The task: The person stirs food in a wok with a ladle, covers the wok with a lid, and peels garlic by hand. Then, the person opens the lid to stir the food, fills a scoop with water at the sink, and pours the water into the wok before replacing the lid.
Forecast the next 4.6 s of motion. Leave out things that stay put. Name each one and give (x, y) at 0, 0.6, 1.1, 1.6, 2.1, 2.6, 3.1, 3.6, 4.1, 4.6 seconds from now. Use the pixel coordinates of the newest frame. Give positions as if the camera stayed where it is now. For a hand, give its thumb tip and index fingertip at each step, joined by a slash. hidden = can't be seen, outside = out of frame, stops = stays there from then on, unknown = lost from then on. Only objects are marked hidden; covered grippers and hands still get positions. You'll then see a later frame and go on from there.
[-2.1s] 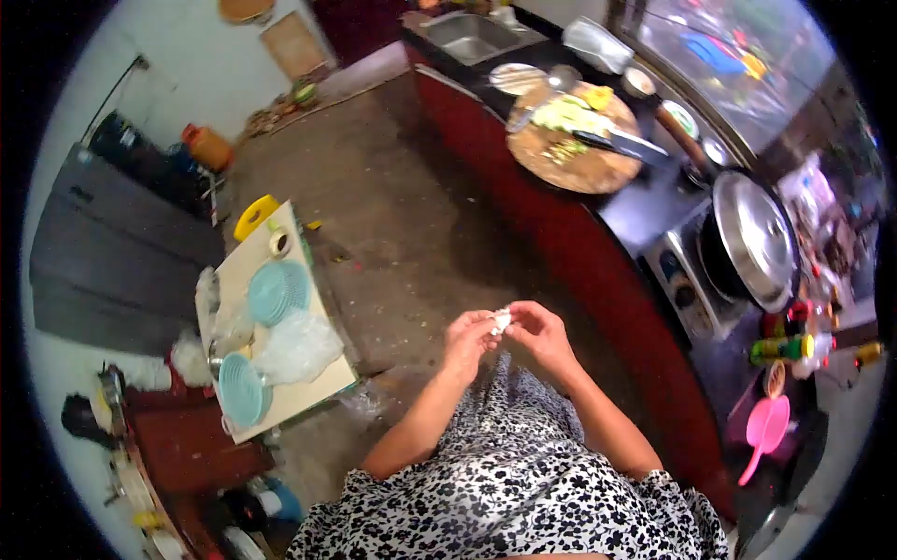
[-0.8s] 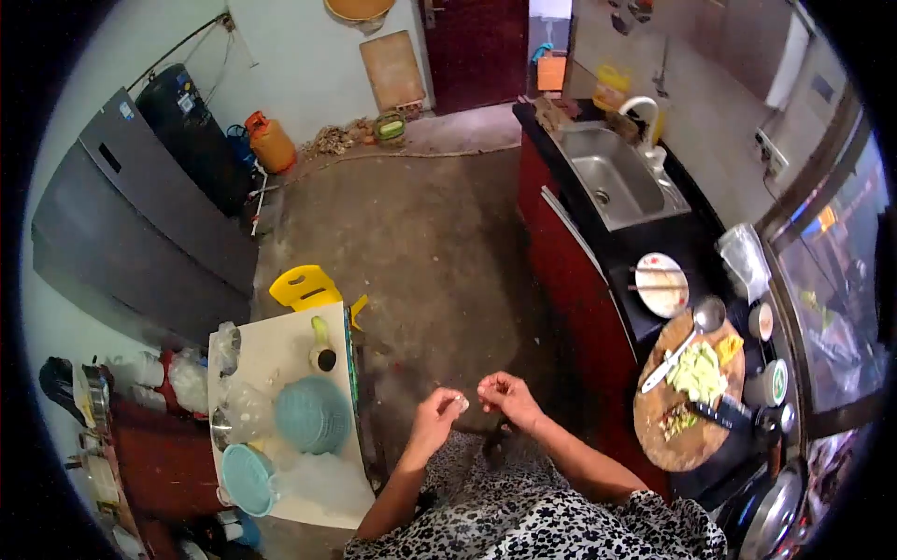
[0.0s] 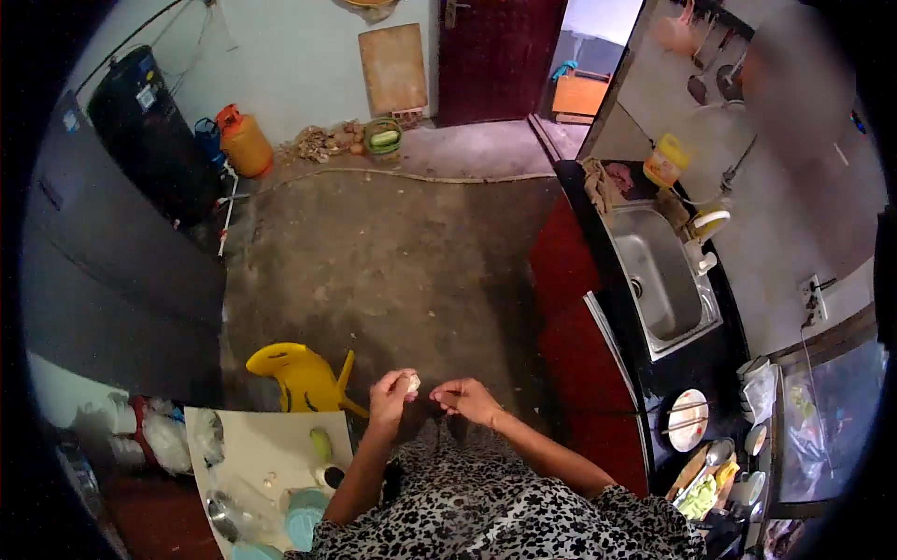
small white garlic piece: (412, 382) (456, 226) (447, 205) (504, 147) hidden hidden hidden hidden hidden hidden
left hand: (409, 379)/(413, 373) (458, 227)/(455, 223) (449, 205)/(449, 203) (497, 144)/(495, 145) (506, 178)/(502, 182) (521, 208)/(514, 212) (524, 313)/(513, 309) (571, 422)/(567, 420) (589, 511)/(583, 509) outside
right hand: (436, 394)/(432, 397) (479, 225)/(472, 234) (515, 191)/(511, 196) (521, 165)/(520, 170) (613, 130)/(602, 136) (442, 26)/(486, 13) (438, 195)/(480, 190) unknown

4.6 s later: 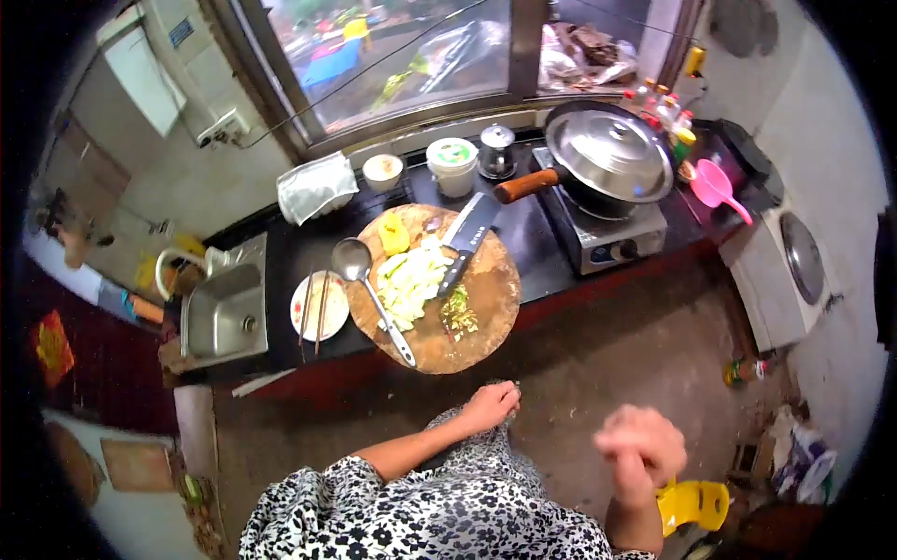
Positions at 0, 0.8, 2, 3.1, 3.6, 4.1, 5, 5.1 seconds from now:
round steel wok lid: (608, 154) (608, 154) (623, 124) (688, 131) (696, 136) (711, 141) stops
long-handled steel ladle: (373, 294) (373, 294) (373, 294) (369, 295) (373, 215) (591, 161) (606, 173) (603, 165)
left hand: (517, 392)/(511, 403) (452, 305)/(455, 306) (545, 301)/(548, 301) (403, 343)/(389, 345) (406, 281)/(406, 281) (588, 201)/(586, 175) (618, 191)/(614, 176) (614, 184)/(608, 171)
right hand: (616, 439)/(602, 444) (607, 244)/(622, 252) (645, 101)/(642, 98) (702, 129)/(687, 125) (710, 140)/(697, 138) (724, 148)/(713, 145) (718, 143)/(707, 137) (718, 143)/(707, 137)

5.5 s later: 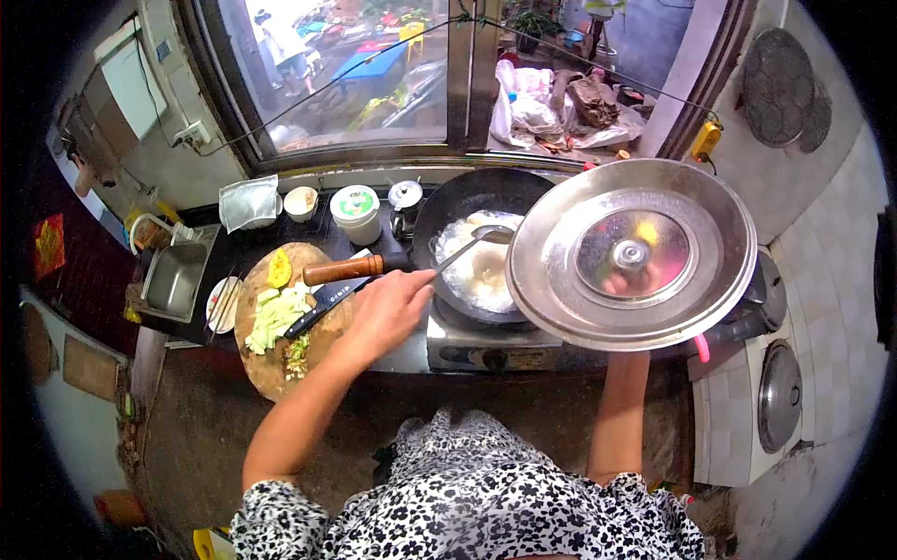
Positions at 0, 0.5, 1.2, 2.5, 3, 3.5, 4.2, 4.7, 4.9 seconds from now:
round steel wok lid: (631, 255) (628, 241) (649, 262) (643, 264) (645, 263) (659, 272) (658, 273) (649, 268) (645, 265)
long-handled steel ladle: (457, 255) (480, 307) (440, 260) (412, 233) (433, 251) (449, 227) (458, 241) (468, 270) (443, 271)
left hand: (429, 289)/(433, 273) (433, 340)/(433, 324) (392, 300)/(397, 279) (378, 265)/(384, 250) (404, 287)/(413, 272) (414, 250)/(415, 245) (433, 260)/(428, 269) (431, 296)/(431, 292) (393, 317)/(401, 300)
right hand: (639, 272)/(633, 255) (647, 259)/(640, 243) (671, 283)/(662, 267) (663, 280)/(654, 260) (667, 281)/(656, 263) (680, 290)/(668, 271) (676, 291)/(667, 273) (669, 285)/(659, 268) (667, 283)/(657, 265)

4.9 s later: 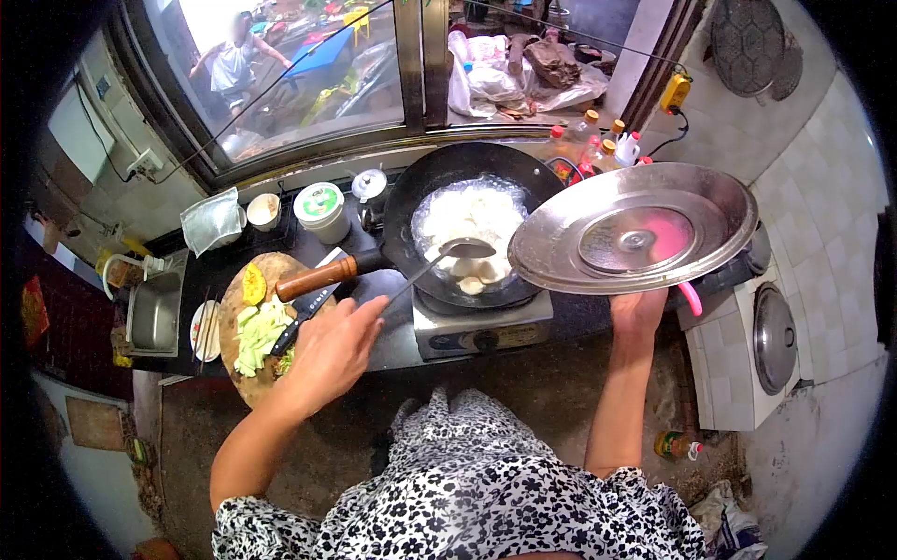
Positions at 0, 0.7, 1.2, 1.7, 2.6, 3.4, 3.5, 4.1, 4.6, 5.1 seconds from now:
round steel wok lid: (632, 230) (636, 227) (645, 234) (635, 227) (637, 227) (645, 232) (641, 233) (644, 232) (656, 241) (665, 246)
long-handled steel ladle: (421, 273) (452, 251) (429, 191) (428, 250) (437, 260) (404, 223) (426, 239) (447, 262) (470, 248) (476, 232)
left hand: (376, 326)/(381, 304) (421, 297)/(424, 278) (409, 231)/(406, 225) (402, 290)/(403, 277) (408, 299)/(408, 284) (385, 260)/(384, 251) (402, 272)/(401, 266) (397, 309)/(404, 296) (434, 291)/(435, 278) (453, 265)/(453, 256)
right hand: (657, 247)/(645, 229) (662, 247)/(648, 227) (671, 260)/(656, 240) (665, 252)/(650, 229) (666, 249)/(652, 228) (669, 265)/(658, 248) (667, 261)/(656, 243) (670, 263)/(659, 245) (678, 271)/(669, 255) (691, 278)/(672, 262)

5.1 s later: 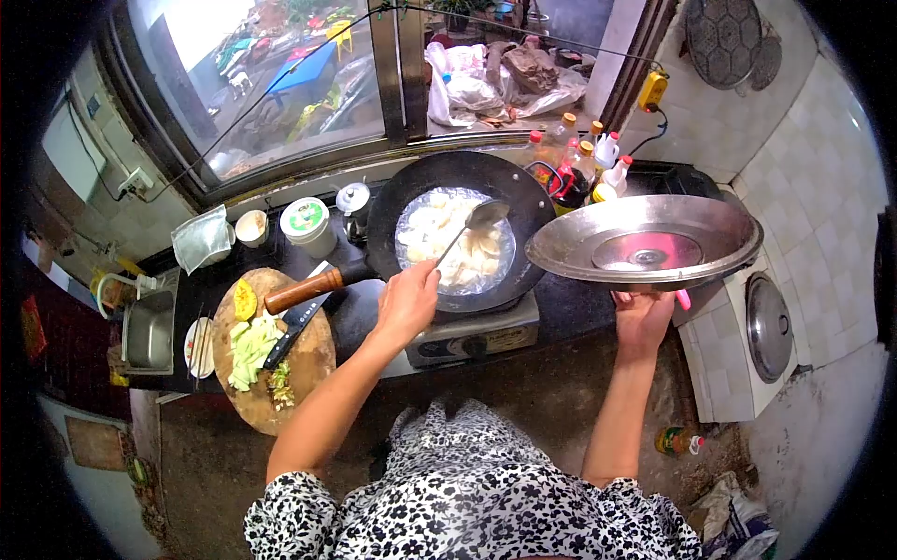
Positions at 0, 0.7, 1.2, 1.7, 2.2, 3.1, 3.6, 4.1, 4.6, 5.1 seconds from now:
round steel wok lid: (645, 242) (641, 244) (639, 243) (621, 235) (623, 240) (623, 241) (624, 243) (622, 243) (624, 243) (607, 235)
long-handled steel ladle: (455, 239) (456, 241) (398, 227) (370, 256) (385, 265) (384, 257) (372, 257) (373, 236) (377, 243) (381, 252)
left hand: (435, 272)/(435, 264) (429, 268)/(438, 268) (363, 280)/(367, 269) (342, 308)/(344, 295) (353, 315)/(355, 302) (348, 312)/(354, 301) (342, 308)/(345, 297) (349, 277)/(348, 266) (342, 290)/(351, 283) (354, 291)/(356, 283)
right hand: (673, 272)/(652, 257) (670, 272)/(652, 260) (667, 272)/(648, 262) (654, 263)/(633, 255) (652, 265)/(638, 266) (648, 267)/(633, 262) (643, 271)/(633, 269) (640, 273)/(633, 271) (645, 272)/(635, 267) (634, 263)/(622, 258)

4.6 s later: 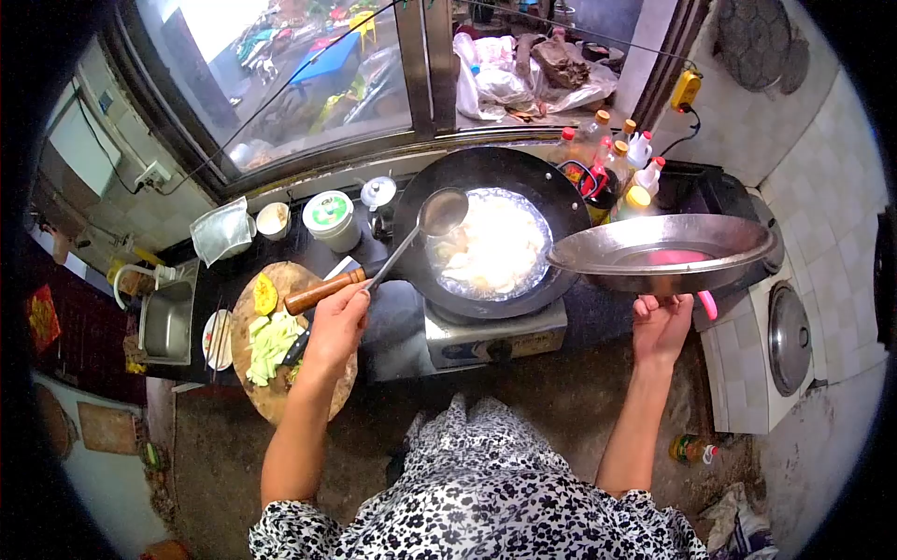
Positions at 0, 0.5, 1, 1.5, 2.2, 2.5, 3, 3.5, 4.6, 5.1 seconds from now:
round steel wok lid: (660, 253) (643, 244) (648, 242) (646, 240) (654, 244) (655, 250) (656, 250) (639, 241) (645, 240) (661, 249)
long-handled steel ladle: (404, 245) (408, 254) (386, 259) (408, 281) (412, 252) (416, 264) (402, 251) (443, 218) (436, 236) (429, 241)
left hand: (365, 294)/(375, 286) (378, 294)/(381, 284) (347, 319)/(355, 306) (376, 324)/(378, 313) (381, 310)/(380, 294) (386, 315)/(387, 301) (372, 304)/(373, 288) (411, 253)/(412, 244) (407, 275)/(410, 264) (392, 289)/(401, 280)
right hand: (680, 285)/(670, 280) (669, 275)/(658, 270) (670, 275)/(660, 269) (671, 271)/(660, 264) (676, 276)/(666, 269) (675, 283)/(666, 280) (675, 284)/(667, 278) (665, 277)/(655, 272) (668, 277)/(659, 273) (682, 282)/(673, 283)

